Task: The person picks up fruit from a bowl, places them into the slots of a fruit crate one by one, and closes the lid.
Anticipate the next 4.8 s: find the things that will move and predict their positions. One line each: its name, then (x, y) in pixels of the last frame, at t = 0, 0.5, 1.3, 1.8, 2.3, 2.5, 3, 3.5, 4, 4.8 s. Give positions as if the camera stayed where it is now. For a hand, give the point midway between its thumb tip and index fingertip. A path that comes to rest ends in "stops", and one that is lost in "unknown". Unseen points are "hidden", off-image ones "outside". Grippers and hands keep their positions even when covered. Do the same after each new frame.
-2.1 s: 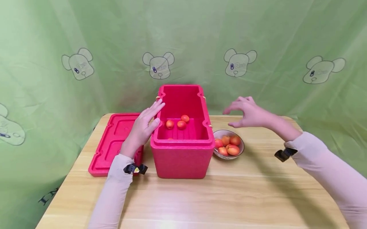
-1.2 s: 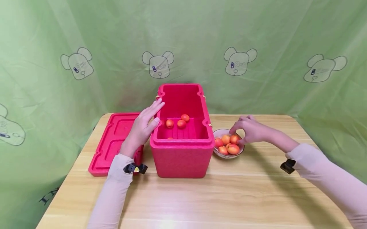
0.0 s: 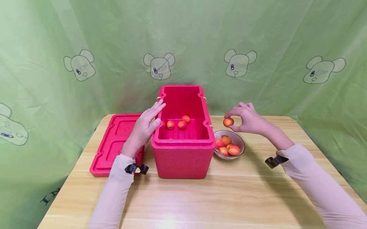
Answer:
small orange-red fruit: (228, 122) (224, 107) (191, 109) (186, 116) (188, 133) (182, 138) stops
right hand: (237, 123) (232, 108) (201, 110) (197, 118) (197, 118) (197, 117) (201, 111) (226, 108) (233, 127) (239, 145)

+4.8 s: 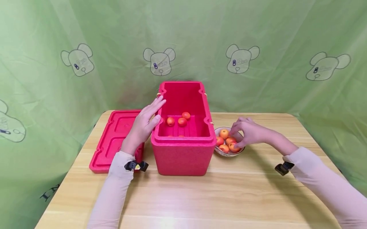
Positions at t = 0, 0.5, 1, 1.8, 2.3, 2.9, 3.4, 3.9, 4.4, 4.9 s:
small yellow-red fruit: (234, 147) (233, 147) (233, 146) (226, 126) (222, 106) (199, 96) (182, 104) (177, 108) (181, 135) (181, 135)
right hand: (240, 142) (240, 146) (240, 145) (234, 126) (231, 108) (209, 98) (195, 104) (192, 109) stops

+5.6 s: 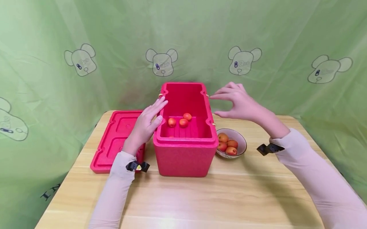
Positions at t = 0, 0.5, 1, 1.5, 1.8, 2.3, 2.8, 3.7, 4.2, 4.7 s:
small orange-yellow fruit: (223, 137) (223, 137) (223, 137) (223, 137) (223, 137) (223, 139) (222, 139) (225, 137) (226, 131) (227, 116)
right hand: (221, 107) (234, 122) (233, 134) (232, 138) (231, 139) (231, 139) (231, 140) (231, 139) (233, 132) (234, 117)

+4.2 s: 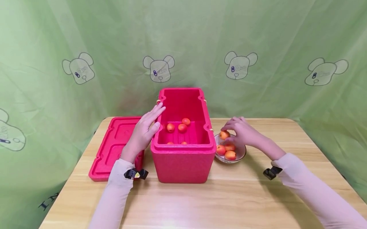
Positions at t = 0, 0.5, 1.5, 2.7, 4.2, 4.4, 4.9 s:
small orange-yellow fruit: (224, 135) (224, 120) (200, 106) (186, 123) (191, 138) stops
right hand: (232, 136) (231, 121) (209, 107) (197, 121) (229, 116) (233, 122) (232, 137)

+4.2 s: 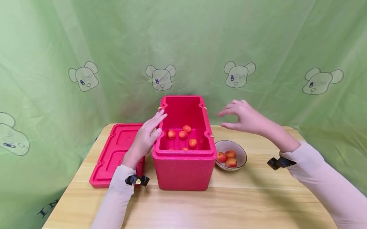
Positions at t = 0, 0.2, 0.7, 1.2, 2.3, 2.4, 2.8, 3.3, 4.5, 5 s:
small red-orange fruit: (221, 157) (221, 157) (221, 157) (221, 157) (220, 157) (221, 156) (220, 153) (224, 141) (210, 114) (191, 123)
right hand: (229, 122) (232, 128) (232, 143) (230, 153) (228, 157) (228, 158) (227, 154) (231, 142) (219, 115) (200, 125)

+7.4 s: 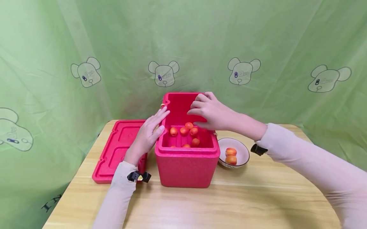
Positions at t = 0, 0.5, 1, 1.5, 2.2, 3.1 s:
small orange fruit: (231, 151) (231, 151) (231, 151) (231, 151) (230, 150) (230, 139)
right hand: (201, 120) (218, 114) (236, 137) (238, 149) (236, 152) (237, 141)

